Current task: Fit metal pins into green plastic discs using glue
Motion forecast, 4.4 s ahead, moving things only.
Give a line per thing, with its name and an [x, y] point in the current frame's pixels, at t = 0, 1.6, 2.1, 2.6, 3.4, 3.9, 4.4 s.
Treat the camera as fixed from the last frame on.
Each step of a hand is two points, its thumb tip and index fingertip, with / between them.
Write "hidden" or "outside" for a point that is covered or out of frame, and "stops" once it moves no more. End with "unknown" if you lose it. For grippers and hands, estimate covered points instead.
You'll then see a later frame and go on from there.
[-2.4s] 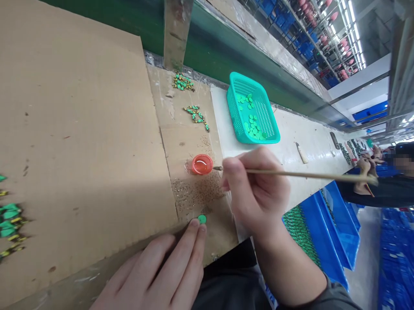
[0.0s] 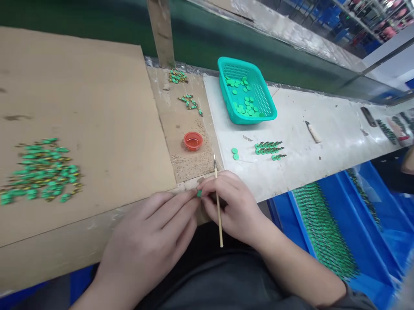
wooden glue applicator stick: [218, 203] [225, 221] [250, 220] [268, 246] [260, 168] [246, 170] [252, 177]
small green and gold pin piece: hidden hidden hidden [217, 236] [201, 194] stops
left hand: [193, 212]/[205, 203] outside [49, 113]/[34, 128] [220, 248]/[208, 235] [196, 198]/[197, 196] [196, 196]/[198, 193] [196, 200]/[203, 196]
right hand: [209, 195]/[206, 201] [210, 206]/[210, 214] [230, 204]/[226, 209] [223, 236]/[224, 250] [248, 179]/[259, 169] [237, 179]/[231, 182] [239, 184]/[234, 190]

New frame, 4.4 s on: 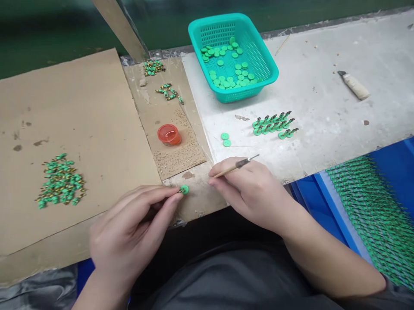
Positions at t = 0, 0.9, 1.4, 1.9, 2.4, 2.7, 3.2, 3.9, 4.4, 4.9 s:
wooden glue applicator stick: [232, 169] [186, 177] [180, 187] [206, 157] [206, 160] [201, 163] [191, 172] [221, 160] [218, 172] [209, 181]
green plastic disc: [184, 189] hidden hidden [186, 190] [189, 188] [189, 190] [190, 189] [190, 187] stops
small green and gold pin piece: [180, 190] hidden hidden [182, 190] [185, 188] [185, 189] [185, 188] [186, 186] [190, 186] [190, 187]
left hand: [174, 199]/[178, 195] [177, 197]/[179, 195] [178, 194]/[180, 196] [179, 199]/[180, 189] [183, 195]/[183, 194] stops
right hand: [211, 180]/[210, 186] [180, 191]/[179, 198] [179, 194]/[175, 197] [188, 181]/[195, 191] [187, 185]/[193, 196] [182, 190]/[189, 200] [181, 193]/[179, 199] [193, 188]/[206, 200] [190, 196]/[193, 203] [186, 199]/[184, 199]

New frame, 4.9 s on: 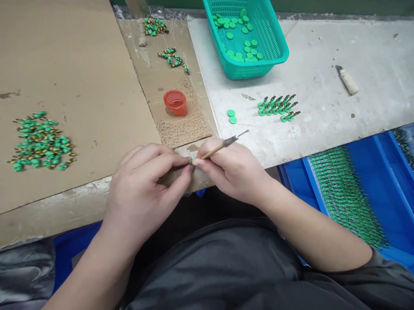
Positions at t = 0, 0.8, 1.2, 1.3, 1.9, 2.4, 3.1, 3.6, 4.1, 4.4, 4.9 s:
wooden glue applicator stick: [218, 148] [262, 134] [256, 137] [256, 137] [270, 155] [324, 176] [317, 186] [257, 143] [239, 112] [211, 164] [267, 133]
green plastic disc: [193, 160] [193, 162] [192, 183] [195, 193] [203, 175] [276, 116] stops
small green and gold pin piece: [192, 161] [191, 160] [187, 175] [189, 187] [201, 167] [281, 109] [280, 115] stops
left hand: [188, 166]/[185, 169] [192, 169]/[191, 161] [183, 174]/[179, 180] [187, 185]/[181, 192] [228, 169]/[207, 165] [300, 107]/[284, 111] [359, 161]/[310, 178] [270, 185]/[259, 199] [154, 206]/[169, 209] [144, 190]/[158, 195] [190, 160]/[193, 160]
right hand: [195, 162]/[191, 165] [234, 144]/[234, 151] [233, 145]/[233, 154] [232, 147]/[232, 155] [248, 166]/[242, 173] [308, 179]/[302, 185] [319, 191]/[305, 200] [246, 126]/[237, 126] [227, 118]/[227, 116] [195, 158]/[197, 160] [236, 100]/[219, 101]

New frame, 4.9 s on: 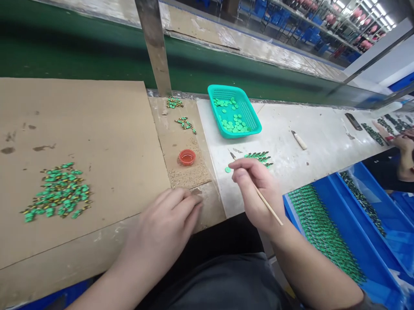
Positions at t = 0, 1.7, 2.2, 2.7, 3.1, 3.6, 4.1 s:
wooden glue applicator stick: [257, 191] [218, 143] [224, 172] [220, 211] [221, 212] [223, 204] [208, 137]
right hand: [239, 171]/[228, 168] [187, 150]/[191, 159] [196, 174]/[198, 180] [202, 205]/[195, 202] [200, 203]/[197, 207] [206, 198]/[199, 197] [181, 147]/[188, 161]

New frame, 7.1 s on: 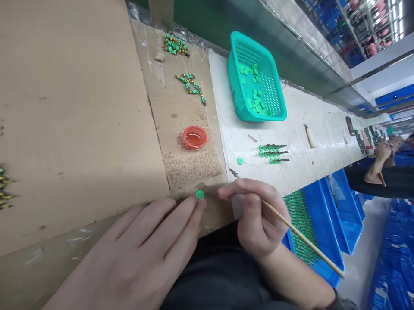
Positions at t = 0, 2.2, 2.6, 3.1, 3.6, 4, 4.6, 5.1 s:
wooden glue applicator stick: [288, 224] [279, 239] [286, 273] [283, 277] [286, 275] [252, 225] [254, 215] [266, 216]
green plastic disc: [200, 195] [194, 201] stops
small green and gold pin piece: hidden hidden [208, 298] [242, 279] [235, 302] [189, 229] [197, 205] [201, 204]
right hand: [246, 198]/[236, 189] [254, 225]/[254, 235] [240, 304]/[235, 287] [250, 302]/[237, 287] outside/[242, 273] [233, 209]/[219, 211] [248, 203]/[241, 184] [256, 210]/[256, 188]

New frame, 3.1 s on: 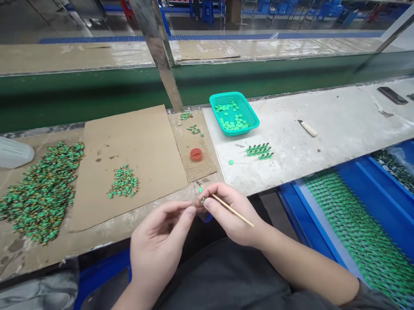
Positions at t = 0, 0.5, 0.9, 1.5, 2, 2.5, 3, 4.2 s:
wooden glue applicator stick: [226, 205] [230, 206] [227, 194] [225, 186] [228, 184] [222, 173] [210, 165] [212, 174]
small green and gold pin piece: [202, 201] [202, 213] [190, 193] [200, 188] [202, 188] [203, 188] [204, 189] hidden
left hand: [193, 208]/[191, 205] [203, 213]/[204, 212] [188, 193]/[188, 195] [194, 192]/[198, 187] [197, 193]/[201, 188] stops
right hand: [200, 204]/[199, 204] [199, 215]/[211, 208] [214, 185]/[206, 187] [226, 183]/[210, 169] [228, 184]/[214, 168] [217, 179]/[212, 179] [207, 178]/[209, 191] [204, 184]/[202, 192]

